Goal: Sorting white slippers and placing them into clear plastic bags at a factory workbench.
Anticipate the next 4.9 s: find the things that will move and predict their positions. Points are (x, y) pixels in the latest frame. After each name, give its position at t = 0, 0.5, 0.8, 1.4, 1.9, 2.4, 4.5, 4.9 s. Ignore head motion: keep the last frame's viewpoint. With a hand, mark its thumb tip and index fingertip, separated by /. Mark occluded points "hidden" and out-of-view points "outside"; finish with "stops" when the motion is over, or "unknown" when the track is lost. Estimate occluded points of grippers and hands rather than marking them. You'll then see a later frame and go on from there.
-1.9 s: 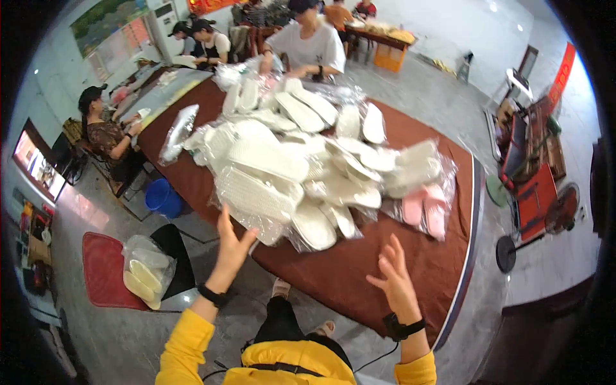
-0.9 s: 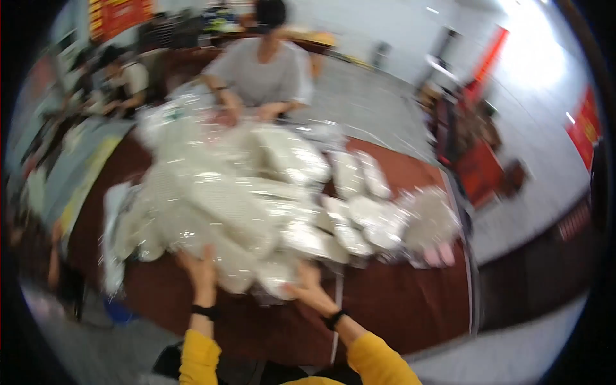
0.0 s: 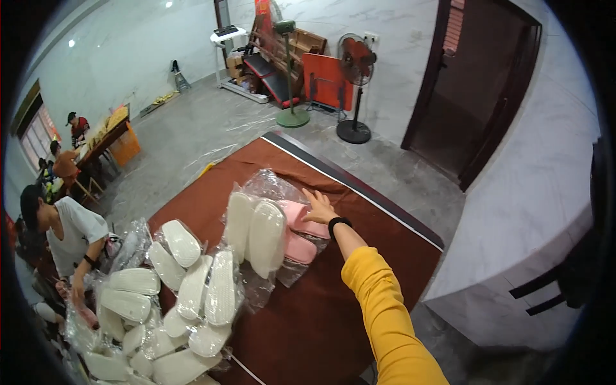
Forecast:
bagged pink slippers: (300, 231) (259, 308) (224, 329) (215, 352) stops
right hand: (305, 220)/(308, 189) (264, 292)/(259, 280) (227, 337)/(217, 314) outside outside (401, 372)/(396, 369) unknown

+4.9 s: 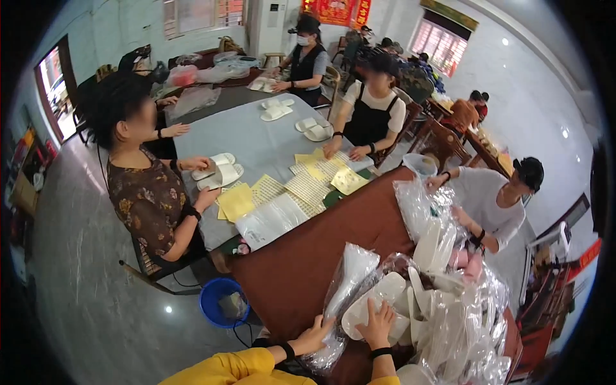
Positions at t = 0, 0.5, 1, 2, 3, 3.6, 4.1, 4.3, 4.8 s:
long packet of white plastic fasteners: (342, 298) (379, 326) (379, 326) (379, 326) (379, 326) (379, 326) (375, 319) (391, 321) (380, 329)
pair of white slippers: (383, 308) (392, 290) (333, 294) (312, 242) (314, 250) stops
clear plastic bag: (385, 298) (390, 279) (325, 283) (322, 260) (344, 323) (322, 322) (310, 319) (323, 329) (324, 334)
left hand: (323, 344)/(332, 318) (359, 358)/(367, 344) (308, 326)/(301, 316) (303, 314)/(312, 303) (344, 341)/(351, 328) (307, 353)/(318, 335) (296, 369)/(319, 352) (314, 374)/(336, 358) outside/(354, 362)
right hand: (358, 327)/(371, 299) (399, 329)/(397, 293) (383, 308)/(387, 296) (367, 266)/(371, 250) (387, 353)/(386, 334) (319, 383)/(313, 370) (366, 369)/(379, 352) (397, 361)/(404, 348) (376, 378)/(381, 362)

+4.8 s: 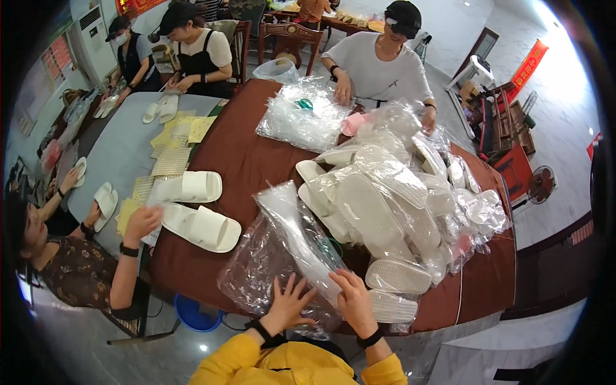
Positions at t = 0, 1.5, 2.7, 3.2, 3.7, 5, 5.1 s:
clear plastic bag: (269, 279) (308, 282) (314, 283) (239, 293) stops
pair of white slippers: (395, 292) (395, 292) (400, 295) (394, 281) (319, 252) (154, 134) (170, 162)
clear plastic bag: (395, 295) (395, 295) (403, 297) (394, 283) (300, 260) (118, 116) (156, 143)
left hand: (315, 323)/(315, 289) (282, 284)/(287, 268) (282, 280)/(300, 266) (368, 292)/(371, 280) (246, 229)/(288, 228) (140, 139)/(163, 123) (196, 196)/(216, 179)
right hand: (341, 295)/(330, 277) (346, 252)/(344, 247) (400, 287)/(408, 279) (427, 289)/(426, 285) (370, 281)/(362, 276) (308, 258)/(294, 245) (314, 248)/(303, 226)

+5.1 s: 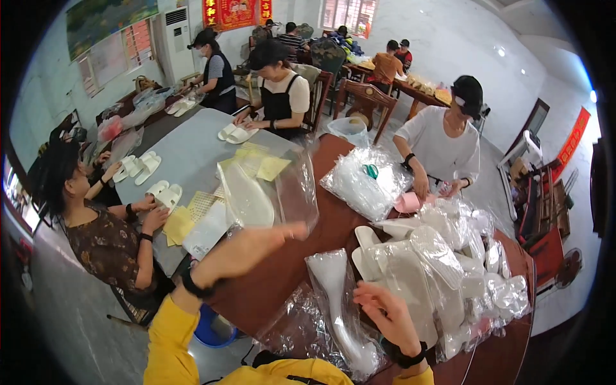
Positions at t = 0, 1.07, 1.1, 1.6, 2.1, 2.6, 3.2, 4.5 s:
long packet of white plastic fasteners: (339, 313) (339, 313) (339, 313) (340, 308) (348, 300) (343, 304) stops
pair of white slippers: (245, 193) (243, 237) stops
clear plastic bag: (274, 193) (317, 335) (319, 336) (311, 340) (316, 341) (318, 343) (326, 334) (323, 327)
pair of white slippers: (409, 284) (409, 284) (409, 284) (409, 284) (409, 284) (409, 284) (409, 284) (300, 203)
clear plastic bag: (409, 284) (409, 284) (409, 284) (409, 284) (409, 284) (409, 284) (409, 284) (329, 195)
left hand: (281, 240)/(299, 229) (300, 365)/(313, 346) (302, 366)/(317, 346) (302, 374)/(324, 352) (316, 371)/(334, 348) (313, 371)/(332, 348) (269, 355)/(294, 337) (297, 170)/(300, 171)
right hand: (364, 306)/(360, 286) (353, 368)/(359, 345) (354, 368)/(360, 345) (362, 365)/(368, 347) (389, 341)/(388, 322) outside/(320, 374) outside/(341, 378) (404, 323)/(410, 307)

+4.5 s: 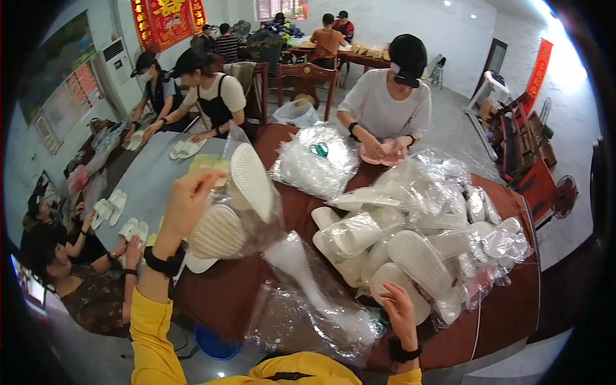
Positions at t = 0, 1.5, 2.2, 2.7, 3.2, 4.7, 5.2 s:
pair of white slippers: (236, 207) (183, 162) stops
clear plastic bag: (236, 197) (310, 324) (307, 332) (306, 334) (309, 335) (300, 322) (300, 322)
pair of white slippers: (412, 274) (412, 274) (412, 274) (412, 274) (412, 274) (392, 281) (217, 195)
clear plastic bag: (414, 274) (414, 274) (414, 274) (414, 274) (414, 274) (395, 281) (215, 206)
left hand: (213, 178)/(220, 178) (296, 324)/(285, 301) (298, 370)/(314, 347) (310, 368)/(320, 342) (290, 376)/(299, 354) (369, 261)/(367, 263) (201, 179)/(204, 175)
right hand: (383, 303)/(385, 285) (380, 325)/(385, 306) (372, 339)/(373, 315) (382, 316)/(370, 301) (336, 378)/(332, 356) (423, 299)/(436, 286) (403, 310)/(402, 295)

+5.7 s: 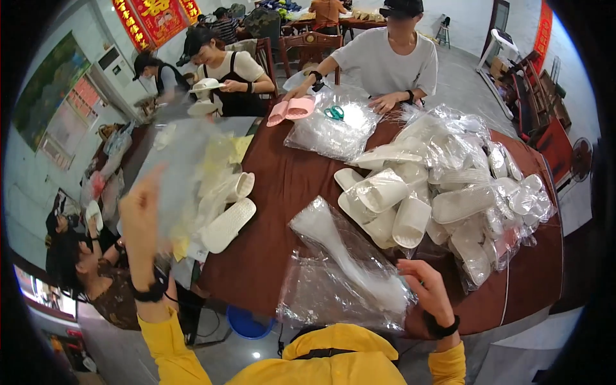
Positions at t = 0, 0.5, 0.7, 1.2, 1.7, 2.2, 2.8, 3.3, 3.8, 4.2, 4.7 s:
clear plastic bag: (188, 183) (303, 267) (328, 276) (336, 305) (341, 302) (337, 303) (348, 296) (334, 295) stops
bagged pair of white slippers: (395, 204) (395, 204) (395, 204) (395, 204) (395, 204) (395, 204) (395, 204) (383, 208) (382, 185) (327, 183) (270, 194)
left hand: (154, 182)/(160, 172) (382, 329)/(380, 301) (345, 300)/(348, 278) (347, 339)/(352, 308) (338, 347)/(356, 317) (360, 328)/(360, 300) (310, 333)/(334, 314) (346, 205)/(330, 185) (355, 166)/(353, 150) (265, 168)/(268, 166) (211, 144)/(214, 140)
right hand: (407, 279)/(402, 262) (387, 288)/(403, 254) (390, 293)/(398, 261) (394, 300)/(397, 269) (404, 287)/(394, 275) (396, 308)/(389, 294) (373, 335)/(359, 323) (406, 236)/(418, 227) (433, 215)/(428, 210) (378, 191)/(376, 187) (336, 299)/(331, 271)

